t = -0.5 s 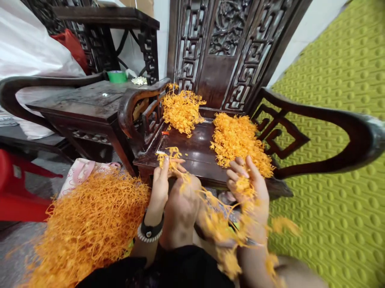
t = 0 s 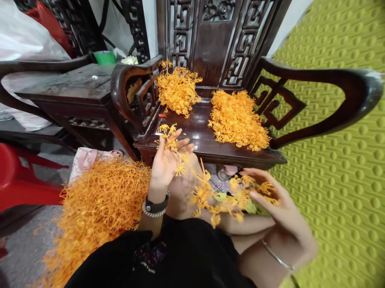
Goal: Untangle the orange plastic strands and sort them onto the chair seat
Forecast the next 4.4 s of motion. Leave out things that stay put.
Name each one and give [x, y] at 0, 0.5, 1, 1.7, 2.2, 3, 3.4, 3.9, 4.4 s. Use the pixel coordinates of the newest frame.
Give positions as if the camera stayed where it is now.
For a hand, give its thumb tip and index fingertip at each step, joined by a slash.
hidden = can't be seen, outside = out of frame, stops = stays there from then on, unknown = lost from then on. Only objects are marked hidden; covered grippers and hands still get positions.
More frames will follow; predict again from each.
branched orange plastic strand: [211, 192] [210, 181] [230, 181] [217, 222] [229, 210] [256, 200] [225, 186] [235, 158] [273, 198]
left hand: [161, 135]/[178, 131] [199, 138]/[217, 135] [221, 150]/[220, 137] [183, 154]/[195, 170] [239, 139]/[236, 162] [264, 166]/[274, 179] [229, 168]/[231, 167] [236, 125]/[229, 146] [264, 102]/[241, 124]
right hand: [249, 193]/[245, 174] [223, 186]/[225, 165] [233, 182]/[230, 179] [228, 229]/[213, 206] [240, 230]/[225, 214] [273, 217]/[280, 198] [230, 184]/[227, 180] [233, 166]/[226, 166] [285, 186]/[268, 191]

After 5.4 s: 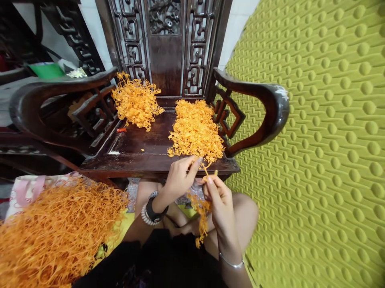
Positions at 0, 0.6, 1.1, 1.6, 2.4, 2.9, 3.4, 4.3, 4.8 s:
branched orange plastic strand: [202, 200] [206, 188] [215, 184] [198, 200] [194, 212] [182, 221] [158, 219] [186, 203] [181, 227]
left hand: [203, 164]/[196, 173] [182, 137]/[182, 140] [215, 186]/[216, 178] [195, 188]/[198, 189] [194, 203]/[190, 218] [175, 231]/[165, 252] [149, 208]/[145, 230] [170, 190]/[175, 196] [169, 193]/[174, 214]
right hand: [204, 177]/[201, 185] [224, 168]/[218, 174] [245, 150]/[235, 151] [199, 177]/[198, 165] [211, 169]/[212, 189] [231, 187]/[217, 204] unknown

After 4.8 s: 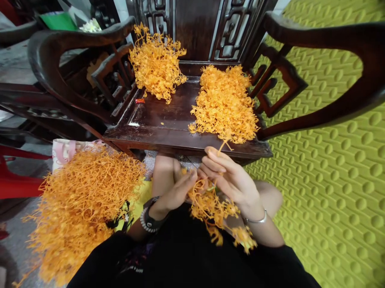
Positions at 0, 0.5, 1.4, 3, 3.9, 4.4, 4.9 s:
branched orange plastic strand: [214, 206] [288, 205] [296, 192] outside [303, 203] [258, 169] [245, 213]
left hand: [200, 171]/[201, 192] [198, 157]/[196, 166] [271, 176]/[273, 180] [223, 110]/[220, 116] [281, 188]/[275, 182] [249, 155]/[256, 150] [228, 161]/[214, 172]
right hand: [205, 152]/[217, 162] outside/[384, 159] outside/[367, 142] unknown

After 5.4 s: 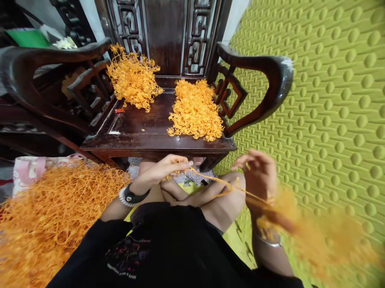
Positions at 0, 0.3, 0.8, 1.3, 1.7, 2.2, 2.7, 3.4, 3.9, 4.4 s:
branched orange plastic strand: [271, 210] [260, 170] [282, 206] [326, 184] [303, 142] [250, 144] [251, 158] [260, 146] [274, 131] [338, 174]
left hand: [194, 165]/[184, 173] [193, 173]/[189, 183] [188, 208]/[184, 214] [181, 123]/[175, 139] [218, 98]/[219, 83] [247, 140]/[239, 111] [219, 90]/[210, 99] [251, 72]/[245, 80] unknown
right hand: [268, 192]/[249, 151] [280, 151]/[268, 150] unknown

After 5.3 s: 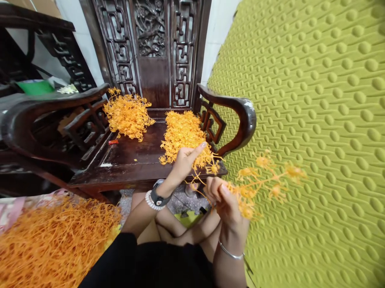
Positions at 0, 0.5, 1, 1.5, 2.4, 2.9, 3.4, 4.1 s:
branched orange plastic strand: [247, 186] [256, 197] [253, 186] [214, 193] [223, 171] [198, 161] [200, 160] [213, 167]
left hand: [206, 142]/[189, 159] [182, 116]/[178, 125] [220, 161]/[224, 160] [180, 121]/[182, 122] [225, 189]/[223, 152] [188, 147]/[190, 163] [195, 129]/[196, 143] [187, 111]/[188, 125]
right hand: [218, 181]/[216, 200] [237, 194]/[233, 221] unknown

